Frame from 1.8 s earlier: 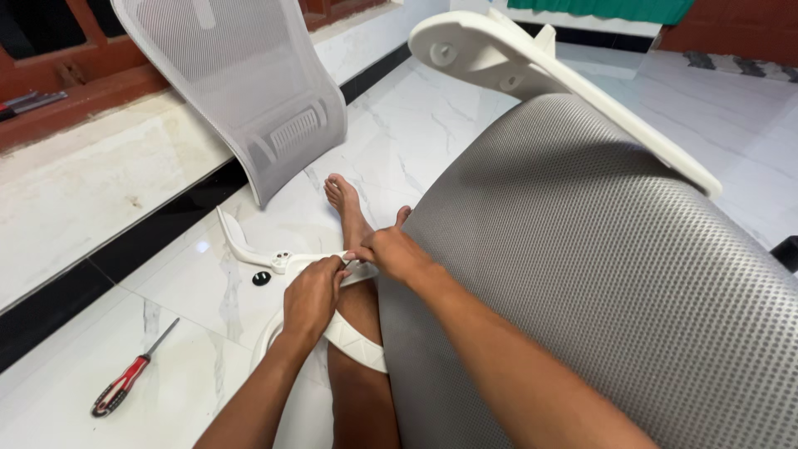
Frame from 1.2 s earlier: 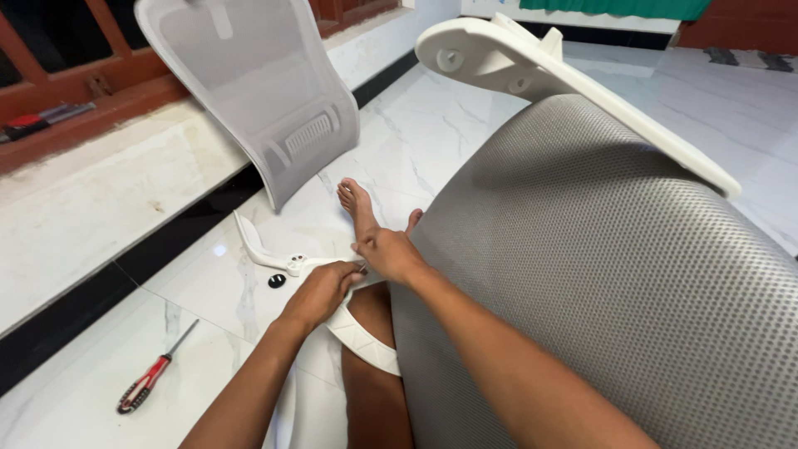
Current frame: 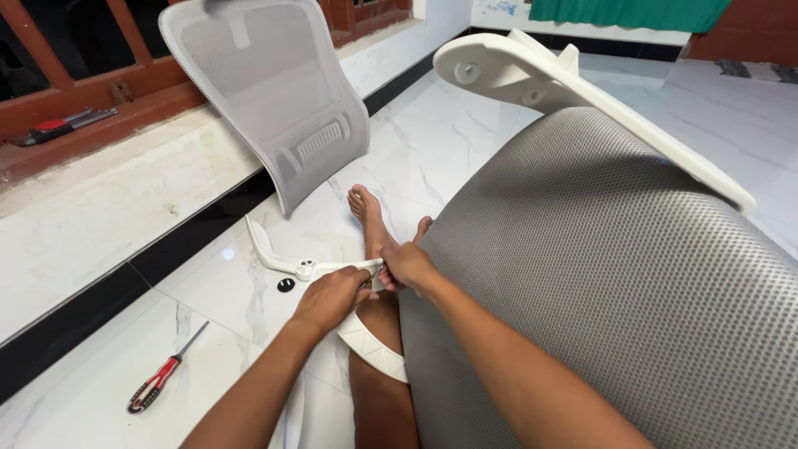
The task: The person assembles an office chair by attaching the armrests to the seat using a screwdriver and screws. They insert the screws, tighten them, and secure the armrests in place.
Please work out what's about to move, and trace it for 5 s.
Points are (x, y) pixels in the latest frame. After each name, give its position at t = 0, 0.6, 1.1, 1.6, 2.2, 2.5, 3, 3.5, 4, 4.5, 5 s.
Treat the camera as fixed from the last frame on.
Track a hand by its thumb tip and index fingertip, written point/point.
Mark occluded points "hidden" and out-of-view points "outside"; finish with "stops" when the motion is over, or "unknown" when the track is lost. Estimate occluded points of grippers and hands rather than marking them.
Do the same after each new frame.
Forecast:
metal hex key: (377, 274) (376, 271) (371, 275) (355, 266) (346, 299) (343, 295) (341, 306) (344, 307) (331, 307) (323, 286) (323, 283)
left hand: (370, 295)/(364, 290) (366, 287)/(373, 280) (370, 288)/(364, 287) (341, 269)/(337, 267) (319, 321)/(324, 312) (316, 315)/(328, 299) (326, 326)/(326, 314) (312, 346)/(325, 318) (314, 323)/(300, 323) (284, 288)/(289, 277) (284, 283)/(291, 279)
right hand: (383, 247)/(387, 275) (373, 272)/(388, 269) (375, 263)/(387, 271) (374, 270)/(369, 261) (357, 293)/(358, 292) stops

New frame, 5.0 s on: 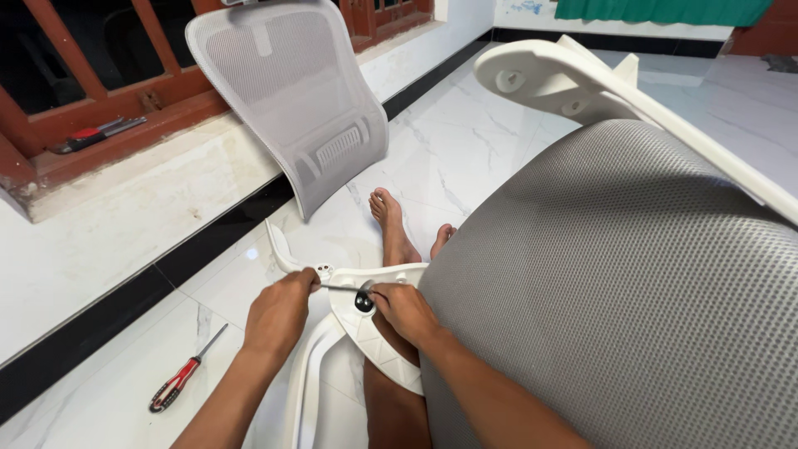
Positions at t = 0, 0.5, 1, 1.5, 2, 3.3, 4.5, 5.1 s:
metal hex key: (343, 288) (354, 317) (352, 319) (341, 298) (342, 292) (363, 323) (350, 310) (366, 325)
left hand: (305, 288)/(312, 284) (340, 338)/(334, 329) (324, 348)/(325, 340) (301, 312)/(309, 300) (307, 298)/(310, 293) (352, 359)/(346, 346) (330, 319)/(326, 324) (352, 357)/(345, 353)

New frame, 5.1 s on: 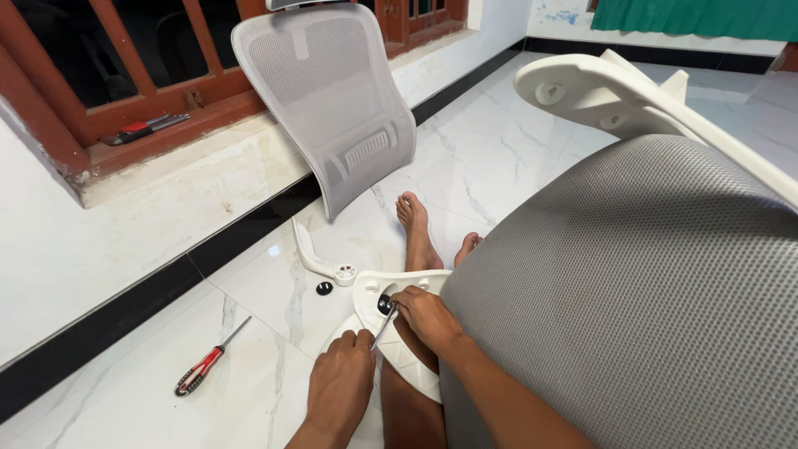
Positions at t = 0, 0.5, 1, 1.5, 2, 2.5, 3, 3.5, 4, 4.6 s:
metal hex key: (384, 326) (373, 312) (371, 305) (381, 272) (395, 266) (388, 269) (384, 274) (374, 276) (373, 253) (389, 316)
white curved armrest: (345, 328) (345, 328) (345, 328) (325, 383) (311, 376) (320, 378) (333, 383) (307, 380) stops
left hand: (370, 355)/(363, 351) (346, 326)/(348, 324) (335, 321)/(341, 310) (339, 366)/(324, 336) (325, 351)/(322, 320) (331, 350)/(324, 324) (338, 362)/(328, 338) (361, 276)/(360, 282) (355, 275)/(360, 275) (408, 322)/(394, 330)
right hand: (400, 306)/(394, 300) (398, 304)/(396, 301) (396, 302)/(395, 299) (402, 290)/(402, 283) (409, 283)/(410, 280) (405, 288)/(407, 289) (402, 290)/(403, 291) (389, 277)/(389, 270) (406, 260)/(404, 254) (536, 90)/(561, 61)

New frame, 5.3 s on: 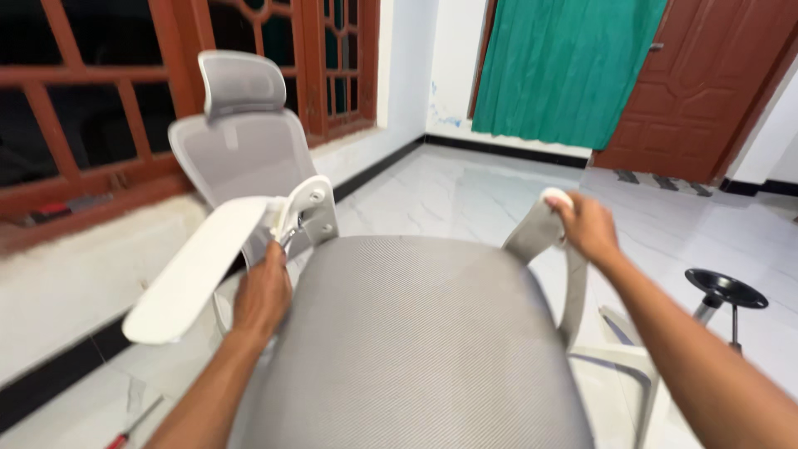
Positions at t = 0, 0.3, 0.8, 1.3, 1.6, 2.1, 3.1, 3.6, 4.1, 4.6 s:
gray mesh chair seat with white side brackets: (418, 343) (321, 347) (308, 349) (280, 374) (294, 376) (298, 374) (339, 336) (369, 258) (354, 251) (339, 270)
metal hex key: (289, 237) (286, 184) hidden hidden hidden (283, 216) (184, 215) hidden hidden hidden
white curved armrest: (199, 268) (222, 170) (319, 210) (306, 205) (314, 208) (350, 200) (385, 165) (356, 146) (352, 150) (412, 145)
left hand: (285, 261)/(279, 259) (266, 193)/(267, 193) (285, 229)/(282, 224) (259, 240)/(252, 236) (269, 243)/(257, 236) (290, 237)/(275, 235) (207, 230)/(218, 239) (228, 349)/(224, 336) (233, 367)/(230, 361) (232, 365)/(230, 372)
right hand: (549, 199)/(554, 205) (509, 270)/(505, 277) (456, 315)/(449, 311) (425, 328)/(431, 304) (391, 291)/(390, 278) (352, 159)/(321, 165) (240, 235)/(252, 224) (316, 192)/(315, 197) (312, 191)/(301, 212) (290, 215)/(285, 226)

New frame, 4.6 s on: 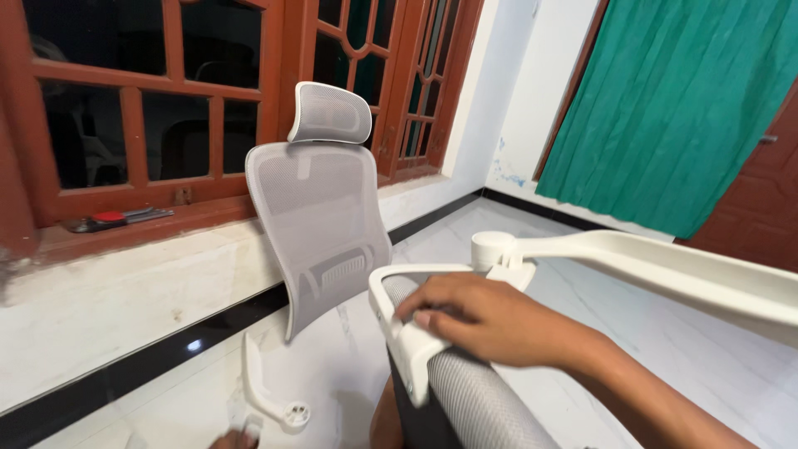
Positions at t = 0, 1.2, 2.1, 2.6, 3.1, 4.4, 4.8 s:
gray mesh chair seat with white side brackets: (468, 399) outside (515, 383) (454, 407) outside outside outside
metal hex key: hidden (424, 264) (288, 342) (256, 360) (241, 304) outside (667, 446)
white curved armrest: (667, 268) (790, 338) (690, 271) (772, 327) (668, 307) (597, 366) (597, 366)
white curved armrest: (258, 390) (258, 390) (249, 339) (289, 349) (328, 211) outside outside
round black cap with screws: hidden (423, 256) (551, 261) (422, 268) (342, 287) (632, 401) (659, 395)
left hand: (263, 406)/(258, 412) (463, 285)/(468, 262) (306, 381)/(285, 359) (279, 359)/(274, 353) (292, 314)/(292, 264) outside outside
right hand: (422, 312)/(403, 314) (467, 297)/(470, 294) (556, 284)/(561, 275) (466, 300)/(477, 286) (405, 363)/(424, 337) outside (747, 435)/(715, 430)

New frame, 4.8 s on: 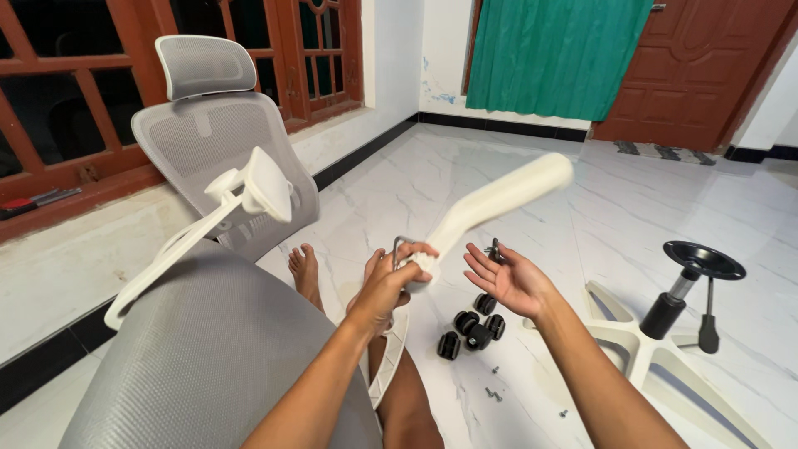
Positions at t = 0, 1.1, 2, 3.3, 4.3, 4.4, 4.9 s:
metal hex key: (398, 251) (394, 319) (363, 320) hidden hidden hidden hidden
white curved armrest: (486, 206) (477, 375) (448, 368) (433, 361) stops
round black cap with screws: (495, 253) (476, 341) (444, 328) (438, 332) stops
left hand: (423, 274)/(434, 258) (405, 328)/(411, 316) (369, 325)/(373, 322) (401, 338)/(379, 324) (397, 325)/(385, 326) (398, 325)/(391, 326) (401, 323)/(398, 325)
right hand: (500, 245)/(484, 249) (481, 335)/(468, 345) (443, 323)/(439, 331) (438, 326)/(431, 338) (436, 328)/(431, 339) (435, 325)/(430, 338) (436, 322)/(431, 335)

